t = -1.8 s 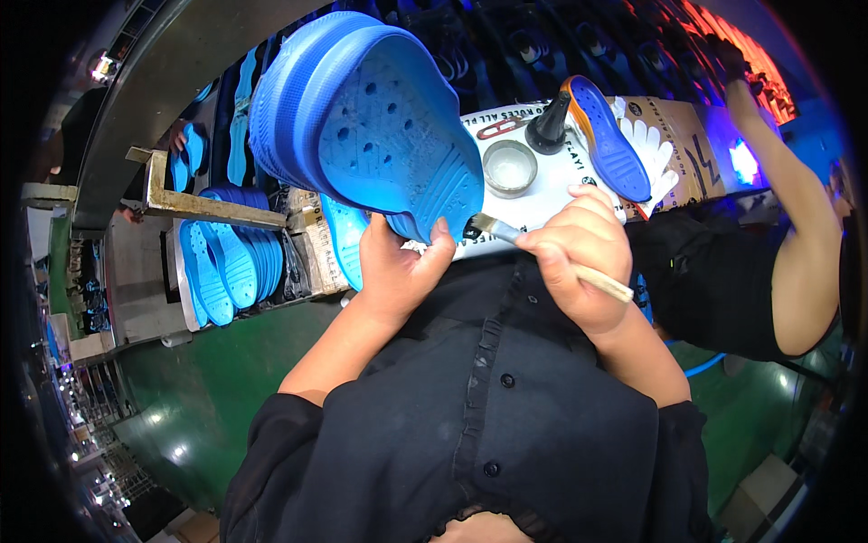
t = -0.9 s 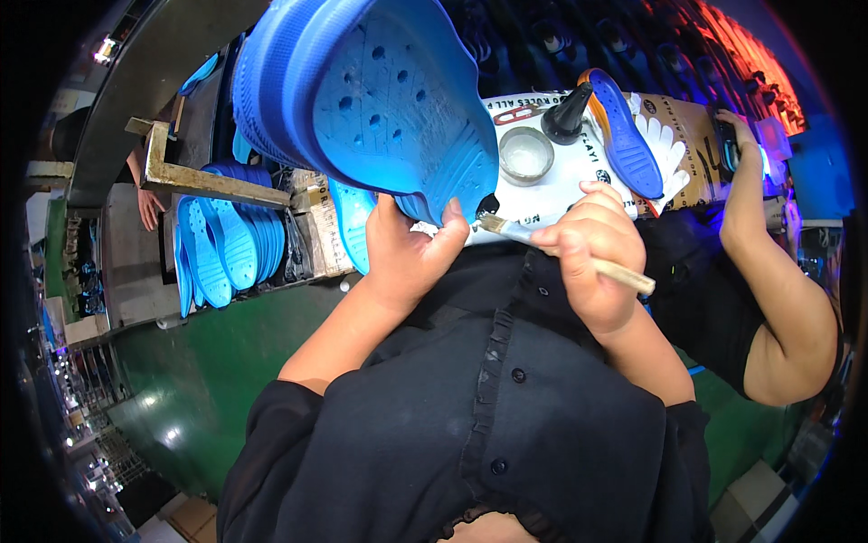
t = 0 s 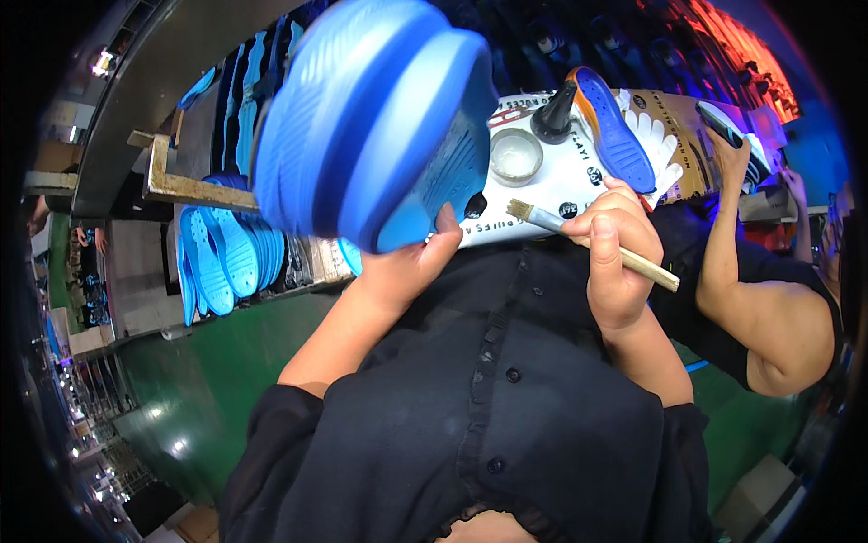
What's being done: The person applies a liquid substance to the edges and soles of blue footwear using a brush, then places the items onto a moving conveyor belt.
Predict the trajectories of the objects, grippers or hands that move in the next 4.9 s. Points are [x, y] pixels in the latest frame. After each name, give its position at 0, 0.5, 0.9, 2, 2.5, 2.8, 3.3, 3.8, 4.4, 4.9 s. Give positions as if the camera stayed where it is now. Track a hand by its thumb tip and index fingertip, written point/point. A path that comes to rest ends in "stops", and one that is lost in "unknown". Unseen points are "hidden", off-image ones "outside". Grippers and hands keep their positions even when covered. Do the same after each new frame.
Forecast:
wooden-handled brush: [593, 243] [650, 233] [676, 246] [605, 220] [570, 240] [573, 237] [566, 251] [563, 258] [561, 243] [636, 244]
blue shoe sole: [380, 129] [609, 97] hidden hidden hidden hidden hidden hidden hidden hidden
blue shoe sole: [350, 255] hidden hidden [344, 188] [395, 133] [398, 138] [408, 147] [388, 151] [392, 124] [356, 106]
left hand: [449, 207]/[445, 186] [534, 219]/[521, 131] unknown
right hand: [598, 222]/[581, 235] [656, 213]/[639, 221] [688, 232]/[668, 236] [619, 195]/[598, 212] [561, 219]/[553, 234] [560, 215]/[559, 230] [546, 240]/[553, 245] [545, 242]/[547, 249] [550, 224]/[547, 237] [645, 217]/[619, 234]

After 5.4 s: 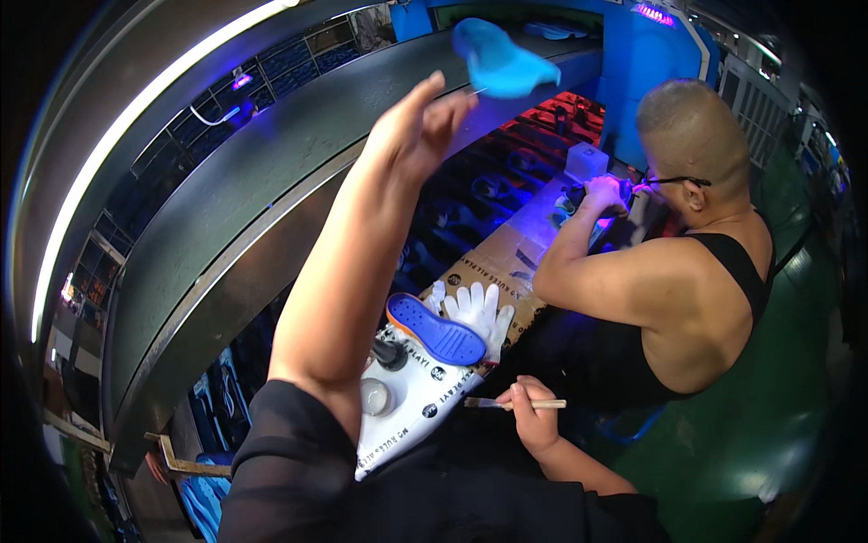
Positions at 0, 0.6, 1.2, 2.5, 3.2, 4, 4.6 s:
wooden-handled brush: [515, 403] [475, 394] [255, 465] [324, 475] hidden hidden hidden
stack of blue soles: [217, 504] [217, 504] [217, 504] [293, 528] [268, 466] stops
stack of blue soles: [243, 491] [243, 491] [243, 491] [309, 493] [309, 452] stops
purple and orange sole: [435, 330] [435, 330] [435, 330] [435, 330] [435, 330] [445, 324] [324, 406]
left hand: [443, 78]/[453, 86] [325, 463]/[324, 450] [233, 533]/[241, 531] [338, 540]/[316, 537] [274, 501]/[257, 493] [306, 482]/[302, 472] [355, 451]/[353, 421]
right hand: [513, 386]/[505, 401] [484, 375]/[469, 393] [261, 469]/[257, 465] [325, 491]/[327, 468] [403, 365]/[404, 353] [472, 328]/[481, 324] [388, 424]/[392, 420]

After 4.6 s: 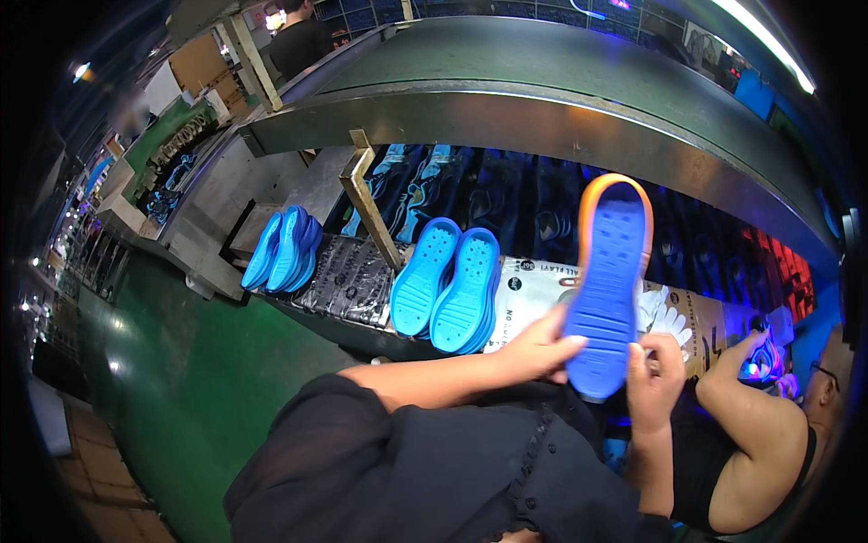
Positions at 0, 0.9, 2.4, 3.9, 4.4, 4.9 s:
wooden-handled brush: hidden [586, 328] [600, 317] [573, 342] [564, 347] [579, 362]
purple and orange sole: [608, 285] [325, 178] [351, 176] stops
blue shoe sole: [464, 289] [464, 289] [468, 291] [503, 246] [506, 250] [532, 287]
left hand: [585, 340]/[588, 316] [321, 190]/[326, 189] [435, 324]/[438, 319] [503, 322]/[503, 296] [508, 322]/[507, 293] [525, 330]/[528, 287]
right hand: [636, 346]/[643, 346] [622, 320]/[598, 327] [593, 305]/[594, 318] [561, 332]/[566, 338] [551, 339]/[556, 344] [556, 337]/[559, 344]

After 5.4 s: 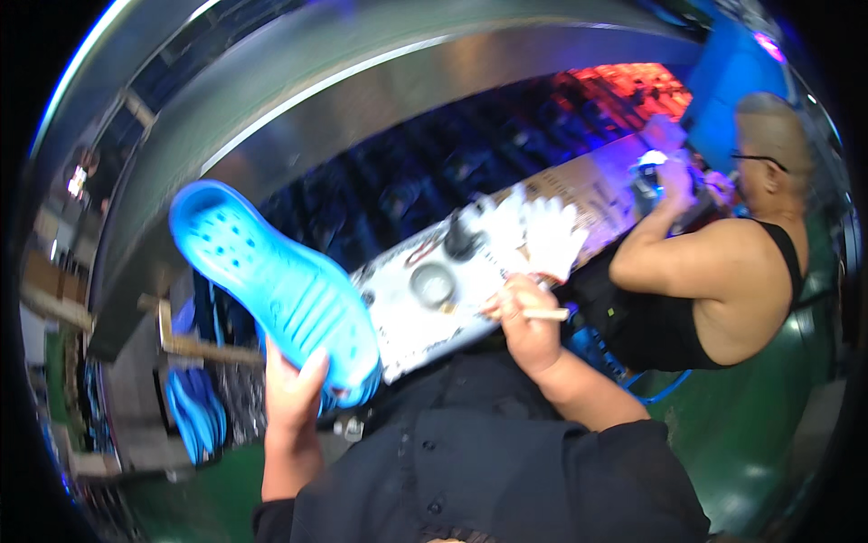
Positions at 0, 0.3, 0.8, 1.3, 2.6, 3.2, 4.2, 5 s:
wooden-handled brush: [522, 314] [568, 308] [568, 308] [511, 293] [438, 357] [446, 358] [488, 320] [461, 351]
blue shoe sole: [278, 292] [604, 119] [675, 4] hidden hidden hidden hidden hidden
blue shoe sole: [288, 393] [288, 393] [288, 393] [290, 357] [304, 309] [305, 312] [322, 308] [277, 337]
left hand: [328, 354]/[300, 303] [574, 176]/[573, 152] [449, 187]/[437, 170] [296, 385]/[278, 383] [363, 364]/[338, 339] [370, 365]/[346, 348] [370, 348]/[340, 337] [349, 362]/[317, 346]
right hand: [499, 293]/[490, 310] [573, 289]/[557, 302] [570, 287]/[554, 304] [514, 269]/[503, 289] [420, 356]/[430, 357] [429, 354]/[436, 359] [494, 302]/[486, 311] [467, 330]/[454, 348]

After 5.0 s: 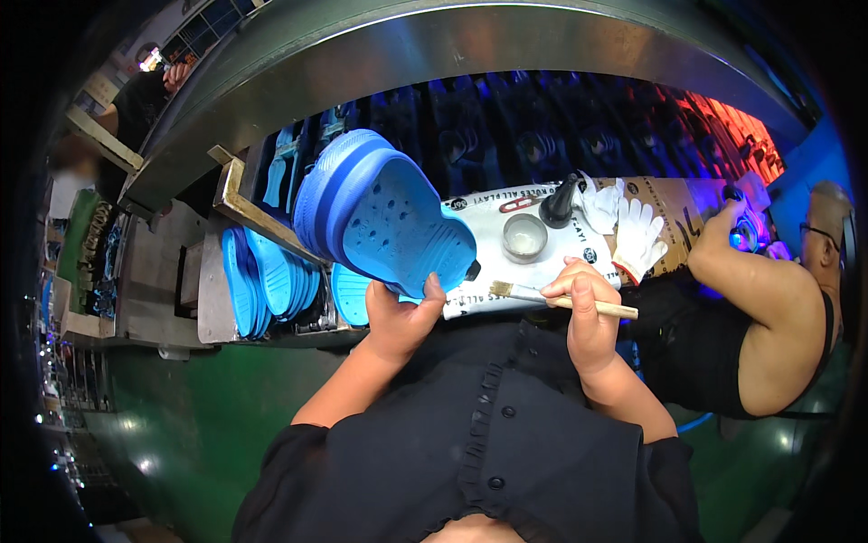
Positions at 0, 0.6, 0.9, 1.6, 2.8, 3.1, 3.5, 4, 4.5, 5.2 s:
wooden-handled brush: [563, 299] [644, 301] [658, 315] [603, 266] [571, 246] [543, 239] [558, 238] [575, 257] [525, 292] [520, 294]
blue shoe sole: [387, 217] [682, 210] hidden hidden hidden hidden hidden hidden hidden hidden
blue shoe sole: [403, 257] [403, 257] [403, 257] [403, 257] [403, 257] [409, 257] [415, 256] [394, 197] [392, 199] [402, 204]
left hand: [436, 277]/[410, 248] [627, 262]/[615, 225] [772, 72]/[751, 63] unknown
right hand: [581, 277]/[553, 295] [660, 283]/[632, 287] [679, 303]/[652, 306] [621, 246]/[604, 259] [568, 230]/[559, 242] [534, 232]/[539, 238] [547, 229]/[550, 238] [591, 235]/[566, 248] [515, 280]/[514, 289] [504, 285]/[510, 292]

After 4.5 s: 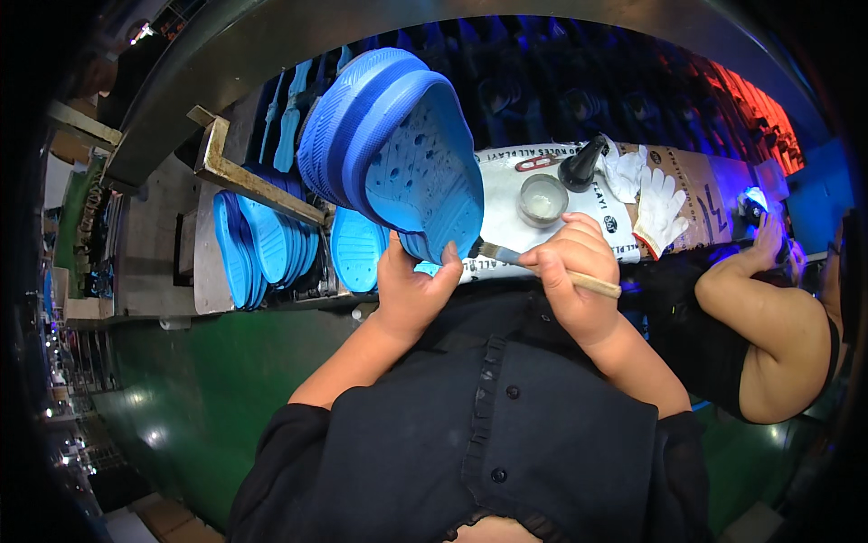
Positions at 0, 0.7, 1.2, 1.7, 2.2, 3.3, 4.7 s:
wooden-handled brush: [549, 269] [543, 270] [552, 275] [550, 267] [597, 264] [656, 273] [608, 274]
blue shoe sole: [396, 156] [407, 161] [384, 158] [385, 152] [376, 129] hidden hidden
blue shoe sole: hidden hidden hidden hidden hidden [441, 227] [478, 145]
left hand: [454, 248]/[426, 215] [451, 252]/[433, 224] [451, 251]/[423, 220] [451, 246]/[420, 211] [446, 237]/[415, 200] [467, 159]/[461, 141] [493, 245]/[483, 207]
right hand: [540, 255]/[536, 264] [526, 259]/[531, 267] [535, 260]/[535, 272] [535, 250]/[535, 262] [593, 245]/[580, 258] [665, 257]/[647, 262] [605, 255]/[594, 269]

